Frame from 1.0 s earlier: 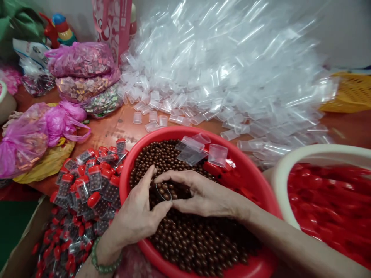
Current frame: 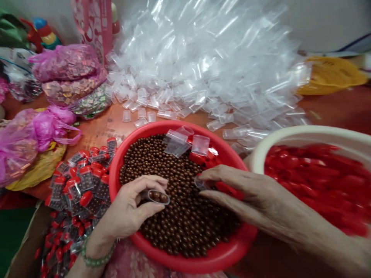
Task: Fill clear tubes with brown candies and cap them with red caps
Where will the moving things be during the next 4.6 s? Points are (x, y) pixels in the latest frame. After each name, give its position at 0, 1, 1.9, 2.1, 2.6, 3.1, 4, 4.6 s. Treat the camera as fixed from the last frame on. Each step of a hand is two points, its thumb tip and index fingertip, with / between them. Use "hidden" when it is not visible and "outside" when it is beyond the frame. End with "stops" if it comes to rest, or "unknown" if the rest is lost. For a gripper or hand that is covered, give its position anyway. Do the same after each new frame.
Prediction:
clear plastic tube: (157, 197) (162, 204) (158, 198) (155, 198) (147, 195) (154, 201) (152, 196) (144, 195)
red plastic cap: hidden (227, 175) (187, 191) (178, 195) (167, 204) (168, 184) (172, 187) (148, 186)
left hand: (165, 208)/(167, 200) (169, 209)/(173, 206) (180, 210)/(172, 198) (183, 215)/(168, 196) (172, 206)/(160, 193) (172, 211)/(166, 206) (167, 206)/(166, 199) (165, 200)/(164, 198)
right hand: (203, 191)/(196, 187) (222, 180)/(214, 172) unknown

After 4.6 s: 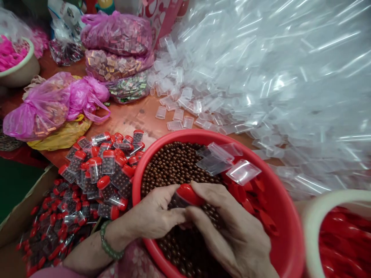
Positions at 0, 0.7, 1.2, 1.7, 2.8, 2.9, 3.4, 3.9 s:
clear plastic tube: (179, 202) (176, 218) hidden hidden hidden hidden hidden hidden
red plastic cap: (189, 195) (182, 203) hidden hidden hidden hidden hidden hidden
clear plastic tube: hidden hidden (230, 212) hidden (190, 201) (179, 194) (183, 196) (177, 197)
red plastic cap: hidden hidden hidden hidden hidden hidden (292, 219) (239, 193)
left hand: (215, 219)/(203, 214) (180, 184)/(193, 217) unknown
right hand: (186, 207)/(188, 191) (169, 212)/(178, 191) (226, 220)/(220, 200) (225, 214)/(213, 214) (212, 224)/(202, 203) (213, 225)/(200, 203) (289, 224)/(263, 206) (249, 202)/(237, 196)

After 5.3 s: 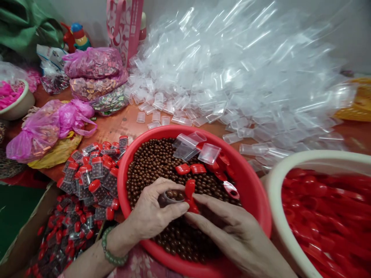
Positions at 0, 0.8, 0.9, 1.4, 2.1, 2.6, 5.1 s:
clear plastic tube: (172, 198) (166, 189) (165, 189) (172, 194) (168, 196) (171, 199) hidden
red plastic cap: (191, 196) (192, 200) (189, 198) (194, 188) (199, 188) (176, 186) hidden
left hand: (192, 207)/(192, 195) (194, 200)/(186, 193) (192, 197)/(185, 191) (196, 204)/(189, 200) (193, 204)/(188, 200) (200, 210)/(186, 212) unknown
right hand: (185, 215)/(177, 199) (187, 208)/(186, 193) (186, 206)/(184, 190) (194, 194)/(186, 180) (204, 195)/(191, 180) (181, 193)/(171, 181) (185, 139)/(184, 136)

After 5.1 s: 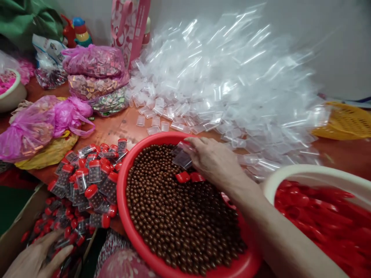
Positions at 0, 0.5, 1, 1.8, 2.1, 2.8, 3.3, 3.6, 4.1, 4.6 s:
clear plastic tube: (182, 158) (158, 166) (153, 189) (164, 198) (165, 201) (165, 205) (165, 202) (160, 198) (151, 189) (155, 193)
red plastic cap: (183, 178) (183, 178) (183, 178) (183, 178) (190, 178) (187, 200) (185, 197) (177, 202) (166, 198) (181, 195)
right hand: (187, 146)/(185, 143) (162, 166)/(157, 160) unknown

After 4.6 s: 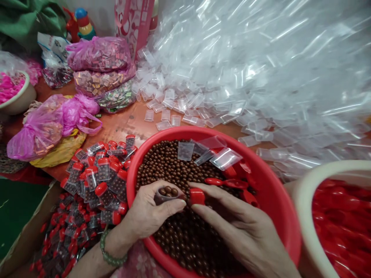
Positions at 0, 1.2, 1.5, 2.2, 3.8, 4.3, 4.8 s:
clear plastic tube: (168, 195) (170, 199) (168, 199) (161, 198) (160, 199) (158, 203) (152, 206)
red plastic cap: (197, 196) (175, 192) (173, 192) (167, 182) (163, 186) (161, 189) (154, 194)
left hand: (189, 204)/(183, 201) (198, 214)/(192, 213) (195, 211)/(185, 213) (160, 170)/(176, 202) (151, 164)/(180, 194) (158, 170)/(177, 197) (145, 194)/(156, 186)
right hand: (192, 203)/(185, 187) (187, 202)/(176, 192) (182, 200)/(171, 192) (176, 189)/(170, 194) (155, 204)/(158, 178) (160, 208)/(157, 180) (158, 206)/(151, 179)

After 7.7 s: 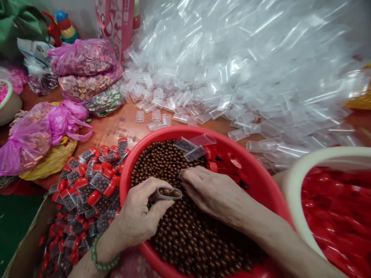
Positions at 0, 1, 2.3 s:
clear plastic tube: (167, 195) (161, 187) (165, 196)
clear plastic tube: (183, 175) (164, 171) (164, 171)
red plastic cap: hidden (217, 178) (183, 211)
left hand: (171, 199)/(177, 195) (168, 193)/(171, 187) (189, 212)/(178, 199)
right hand: (189, 182)/(189, 191) (228, 182)/(219, 182) (185, 217)/(179, 184)

